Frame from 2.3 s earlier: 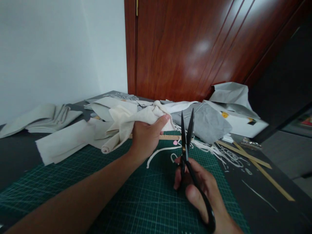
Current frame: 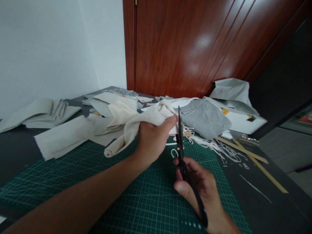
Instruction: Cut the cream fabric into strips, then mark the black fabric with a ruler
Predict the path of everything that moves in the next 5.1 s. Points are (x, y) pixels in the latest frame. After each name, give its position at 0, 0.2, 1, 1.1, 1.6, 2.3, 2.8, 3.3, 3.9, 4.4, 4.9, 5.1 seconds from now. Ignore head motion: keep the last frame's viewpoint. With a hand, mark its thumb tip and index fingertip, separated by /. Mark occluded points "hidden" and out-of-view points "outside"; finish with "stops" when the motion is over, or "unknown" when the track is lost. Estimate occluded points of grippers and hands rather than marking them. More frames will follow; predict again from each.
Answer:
black tailor's scissors: (182, 161) (181, 161) (180, 162) (180, 162) (182, 162) (183, 159) (184, 158) (182, 158) (179, 162) (176, 165) (173, 166) (173, 167)
cream fabric piece: (142, 121) (140, 121) (134, 120) (135, 120) (140, 120) (144, 154) (153, 155) (151, 154) (145, 151) (128, 160) (126, 161) (124, 161)
right hand: (170, 186)/(174, 169) (170, 185)/(173, 168) (170, 184)/(172, 171) (170, 186)/(173, 171) (176, 182)/(174, 169) (180, 180)/(176, 168) (181, 178)/(178, 168) (179, 175)/(176, 167) (177, 183)/(174, 172) (177, 191)/(172, 177) (176, 194)/(171, 176) (175, 198)/(170, 178)

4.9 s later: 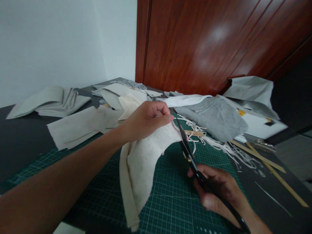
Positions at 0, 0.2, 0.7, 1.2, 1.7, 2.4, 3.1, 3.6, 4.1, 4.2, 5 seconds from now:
cream fabric piece: (144, 159) (143, 160) (135, 164) (136, 162) (136, 163) (136, 163) (135, 162) stops
right hand: (204, 202)/(189, 179) (201, 206)/(188, 180) (204, 214)/(188, 183) (205, 218)/(188, 187) (204, 218)/(187, 187) (205, 215)/(187, 187) (199, 214)/(188, 190) (197, 212)/(188, 191) (196, 212)/(188, 190) (195, 212)/(188, 190) (192, 211)/(188, 190)

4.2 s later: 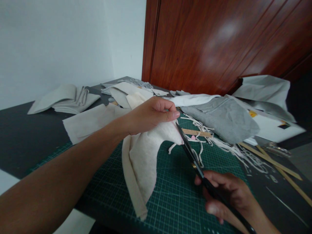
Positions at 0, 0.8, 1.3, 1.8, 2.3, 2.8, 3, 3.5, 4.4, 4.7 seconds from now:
cream fabric piece: (144, 158) (143, 158) (151, 151) (158, 140) (143, 149) (139, 157) (137, 161) stops
left hand: (180, 116)/(172, 124) (179, 115)/(171, 124) (160, 132)/(166, 125) (163, 113)/(165, 116) (170, 114)/(167, 115) (172, 112)/(169, 119) (174, 115)/(171, 123) stops
right hand: (203, 211)/(195, 189) (199, 209)/(195, 189) (200, 209)/(196, 189) (200, 203)/(196, 187) (200, 206)/(196, 187) (202, 208)/(198, 189) (204, 209)/(197, 189) (205, 207)/(196, 185) (201, 206)/(197, 190) (199, 207)/(196, 191)

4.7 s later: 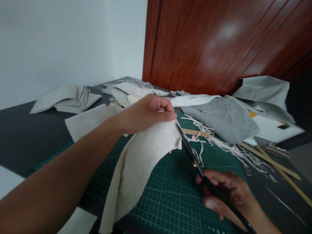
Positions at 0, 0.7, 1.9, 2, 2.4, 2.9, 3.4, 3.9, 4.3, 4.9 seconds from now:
cream fabric piece: (140, 161) (139, 161) (143, 162) (143, 162) (148, 160) (156, 152) (154, 144) (152, 147) (150, 159) (149, 157)
left hand: (177, 117)/(173, 123) (176, 117)/(172, 124) (177, 121)/(173, 125) (177, 121)/(173, 126) (177, 122)/(173, 127) (160, 125)/(161, 118) (164, 122)/(168, 114) (171, 114)/(169, 122) (175, 113)/(170, 122) (177, 115)/(175, 119)
right hand: (200, 204)/(197, 189) (199, 200)/(196, 188) (199, 202)/(197, 186) (200, 200)/(196, 184) (199, 201)/(196, 186) (200, 201)/(198, 187) (200, 200)/(198, 182) (200, 199)/(197, 182) stops

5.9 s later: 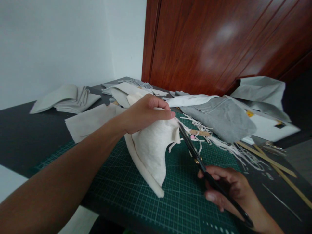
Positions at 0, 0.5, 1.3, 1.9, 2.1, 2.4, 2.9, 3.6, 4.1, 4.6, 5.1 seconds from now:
cream fabric piece: (150, 146) (149, 154) (145, 157) (144, 157) (144, 157) (143, 157) (143, 157) (142, 157) (142, 157) (142, 157) (144, 160)
left hand: (175, 116)/(170, 123) (178, 121)/(170, 127) (178, 126)/(170, 130) (178, 128)/(170, 131) (177, 128)/(169, 131) (178, 126)/(169, 132) (180, 125)/(167, 132) (180, 126)/(166, 133) (179, 125)/(167, 133) (180, 126)/(166, 133) (175, 136)/(168, 134)
right hand: (203, 196)/(198, 178) (203, 200)/(197, 181) (205, 201)/(200, 186) (204, 202)/(200, 186) (204, 200)/(199, 185) (203, 201)/(199, 187) (204, 202)/(199, 187) (204, 204)/(199, 189) (202, 203)/(199, 191) (203, 208)/(199, 190) (203, 203)/(199, 188)

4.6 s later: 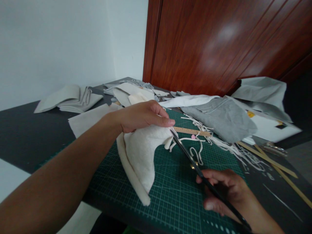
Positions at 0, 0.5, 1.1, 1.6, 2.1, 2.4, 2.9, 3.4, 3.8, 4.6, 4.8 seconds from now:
black tailor's scissors: (198, 171) (200, 171) (202, 169) (204, 166) (230, 187) (224, 172) (211, 145) (212, 146) (215, 143) (216, 139) (216, 140)
cream fabric piece: (140, 155) (142, 158) (154, 157) (153, 143) (174, 140) (187, 124) (181, 112) (178, 118) stops
left hand: (178, 126)/(164, 132) (173, 135)/(166, 134) (151, 128)/(155, 123) (166, 119)/(167, 115) (239, 105)/(236, 111) (244, 94)/(236, 101) (221, 83)/(215, 91) (222, 86)/(217, 92) (223, 87)/(218, 93) (224, 90)/(214, 95) (220, 94)/(212, 100)
right hand: (200, 206)/(196, 188) (201, 202)/(197, 187) (201, 197)/(198, 183) (205, 197)/(200, 178) (224, 227)/(222, 196) (214, 201)/(213, 176) (201, 161)/(202, 146) (201, 163)/(203, 147) (203, 159)/(206, 145) (205, 156)/(207, 140) (204, 155)/(206, 143)

